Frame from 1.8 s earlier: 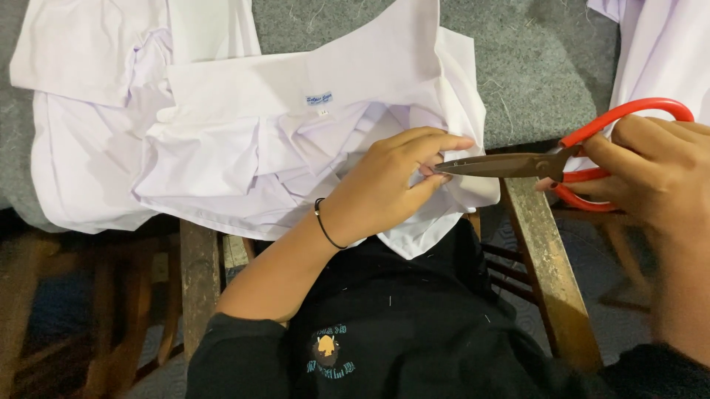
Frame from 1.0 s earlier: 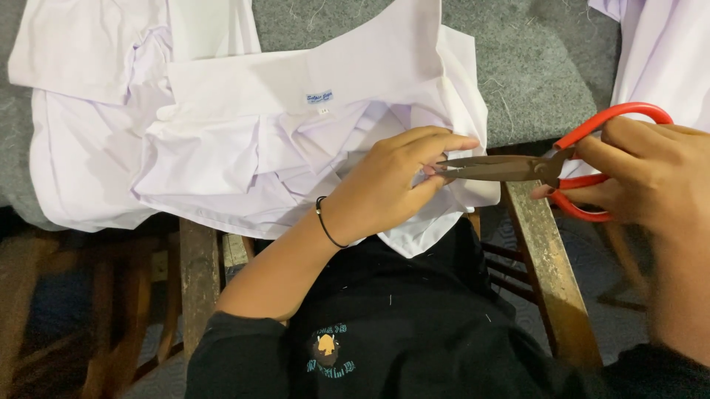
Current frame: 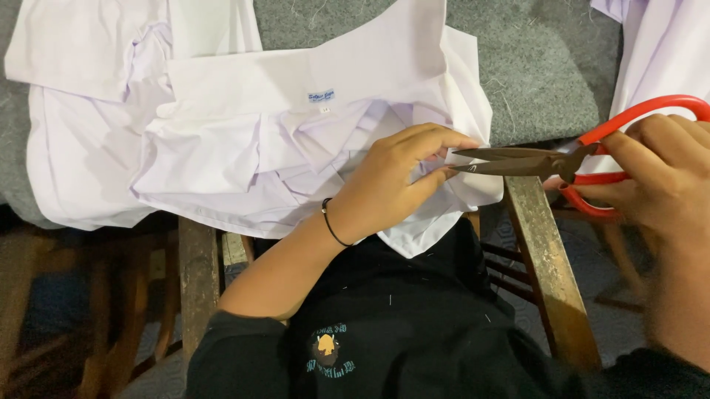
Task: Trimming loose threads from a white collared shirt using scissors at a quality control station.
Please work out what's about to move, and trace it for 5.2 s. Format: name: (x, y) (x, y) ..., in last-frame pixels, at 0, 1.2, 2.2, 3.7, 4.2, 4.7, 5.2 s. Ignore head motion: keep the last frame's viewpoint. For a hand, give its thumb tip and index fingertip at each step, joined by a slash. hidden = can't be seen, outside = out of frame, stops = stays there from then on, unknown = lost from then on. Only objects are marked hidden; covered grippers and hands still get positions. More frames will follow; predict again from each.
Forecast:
red-handled scissors: (570, 164) (563, 159) (543, 171) (537, 168) stops
left hand: (448, 171)/(475, 149) (451, 160)/(470, 130) (452, 153)/(459, 116) (453, 150)/(446, 102) stops
right hand: (540, 180)/(619, 155) (535, 177)/(614, 160) (505, 185)/(581, 175) (508, 166)/(581, 195) (498, 183)/(573, 171) (504, 172)/(582, 182) (504, 169)/(581, 188)

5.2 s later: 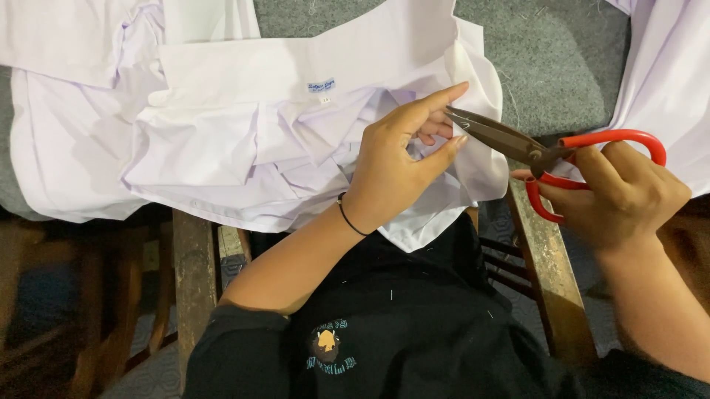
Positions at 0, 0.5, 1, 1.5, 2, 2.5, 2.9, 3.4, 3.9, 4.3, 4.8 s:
red-handled scissors: (545, 158) (574, 159) (554, 176) (561, 185) (558, 194) (547, 199) (545, 199) (554, 193) (564, 167) (550, 176) (545, 174)
left hand: (463, 143)/(461, 88) (466, 141)/(465, 104) (457, 133)/(464, 116) (464, 134)/(463, 124) (470, 134)/(461, 139) (470, 130)/(459, 139) (465, 127)/(458, 138) (464, 131)/(456, 137) (463, 144)/(461, 111) (451, 147)/(459, 127) (454, 146)/(464, 134)
right hand: (510, 162)/(589, 182) (527, 189)/(592, 155) (511, 193)/(594, 192) (527, 187)/(600, 205) (525, 210)/(595, 219) (507, 222)/(574, 208) (511, 220)/(568, 204) (517, 213)/(578, 209) (520, 197)/(584, 155) (510, 190)/(587, 172) (505, 192)/(581, 171)

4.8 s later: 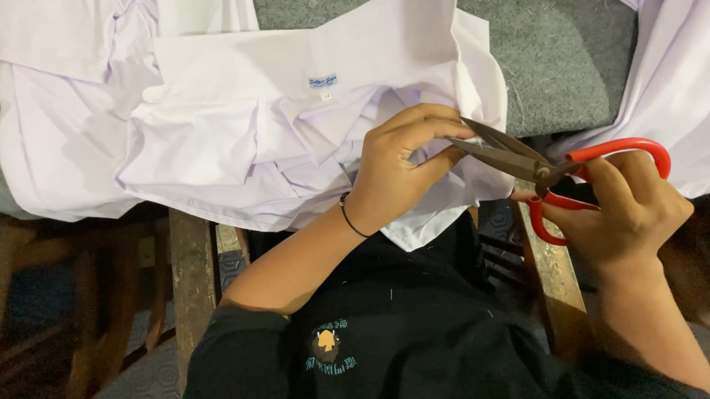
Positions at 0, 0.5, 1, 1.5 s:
red-handled scissors: (550, 175) (549, 174) (554, 168) (590, 73)
left hand: (461, 147)/(472, 135) (464, 149)/(469, 135) (468, 143)/(470, 130) (458, 141)/(461, 106)
right hand: (510, 193)/(587, 172) (508, 179)/(590, 188) (543, 162)/(585, 171) (555, 96)/(606, 95)

